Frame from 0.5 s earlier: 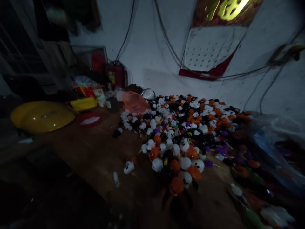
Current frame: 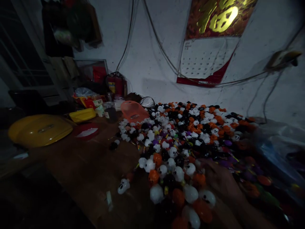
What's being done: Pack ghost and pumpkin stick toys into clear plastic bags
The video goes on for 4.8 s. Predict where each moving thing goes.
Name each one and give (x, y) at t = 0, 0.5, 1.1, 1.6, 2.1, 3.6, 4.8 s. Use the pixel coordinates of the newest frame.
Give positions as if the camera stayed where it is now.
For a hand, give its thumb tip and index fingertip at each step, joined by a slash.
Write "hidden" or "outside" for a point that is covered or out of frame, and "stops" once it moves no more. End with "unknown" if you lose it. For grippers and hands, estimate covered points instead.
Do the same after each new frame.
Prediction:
white ghost stick toy with orange collar: hidden hidden hidden (185, 143) (224, 218) (236, 210) (236, 210)
right hand: (206, 167)/(198, 161) (151, 126)/(151, 128) (147, 126)/(146, 127) (198, 145)/(200, 146) outside outside outside

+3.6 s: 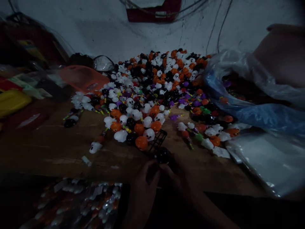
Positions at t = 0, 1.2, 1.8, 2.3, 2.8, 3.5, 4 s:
black pumpkin stick toy: (162, 156) (161, 146) (155, 152) (149, 151) (146, 153) stops
white ghost stick toy with orange collar: (182, 127) (182, 127) (182, 127) (182, 127) (179, 127) (159, 139) hidden
left hand: (157, 170)/(156, 161) (148, 162)/(149, 154) (148, 163)/(149, 155) (147, 158)/(147, 157) (151, 158)/(147, 157) (149, 157)/(148, 155) (148, 158)/(147, 154)
right hand: (163, 164)/(163, 162) (154, 156)/(154, 157) (153, 159)/(149, 160) (160, 159)/(155, 152) (185, 140)/(185, 142) (159, 147)/(155, 148) unknown

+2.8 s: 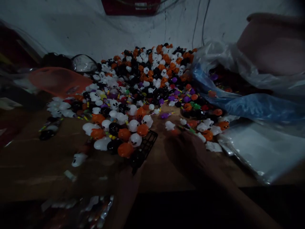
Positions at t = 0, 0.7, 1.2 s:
white ghost stick toy with orange collar: (171, 127) (148, 142) hidden
right hand: (177, 139)/(177, 141) (148, 152)/(145, 153) unknown

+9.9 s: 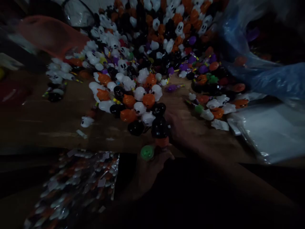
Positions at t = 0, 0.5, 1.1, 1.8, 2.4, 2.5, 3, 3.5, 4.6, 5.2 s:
black stick toy with orange collar: (160, 130) (165, 128) (198, 114) (200, 118) (220, 103) stops
toy stick with green collar: (147, 152) (156, 143) (174, 129) (187, 129) (192, 121) (191, 120) (249, 118) (232, 112) (208, 107) (209, 113)
white ghost head: hidden hidden hidden hidden (209, 112) (209, 112) (209, 112) hidden (195, 102) (197, 111)
left hand: (169, 150)/(169, 147) (174, 143)/(174, 140) (177, 131)/(180, 129) (173, 126)/(176, 119) (179, 120)/(181, 116) (180, 121)/(180, 115) (208, 107)/(208, 101) unknown

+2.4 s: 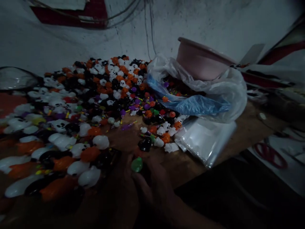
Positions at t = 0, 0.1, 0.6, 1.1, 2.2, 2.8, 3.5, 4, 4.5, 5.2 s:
toy stick with green collar: (137, 165) (135, 164) (179, 142) (172, 138) (149, 143) (150, 150) (148, 154) (128, 149) (129, 144) (131, 147)
white ghost head: (158, 142) (158, 142) (158, 142) hidden (140, 142) (145, 148) (140, 149) (121, 141) (121, 141) (130, 139)
left hand: (135, 162)/(137, 156) (137, 162)/(137, 154) (151, 143)/(152, 136) unknown
right hand: (137, 178)/(135, 162) (136, 176)/(133, 166) (177, 149)/(175, 143) (175, 144)/(174, 134) (151, 148)/(149, 139) (159, 155)/(148, 150) (156, 161)/(148, 154) (132, 157)/(130, 157) (135, 149)/(133, 149) (132, 152)/(132, 153)

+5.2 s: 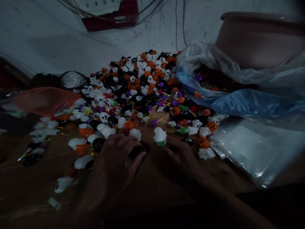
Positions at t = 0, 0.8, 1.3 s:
toy stick with green collar: (162, 142) (154, 139) (148, 144)
white ghost head: (160, 134) (154, 130) (149, 137)
left hand: (142, 152)/(140, 145) (136, 146)/(136, 138) (130, 145)/(135, 139)
right hand: (163, 148)/(162, 149) (153, 146)/(151, 146) (150, 147)/(151, 152)

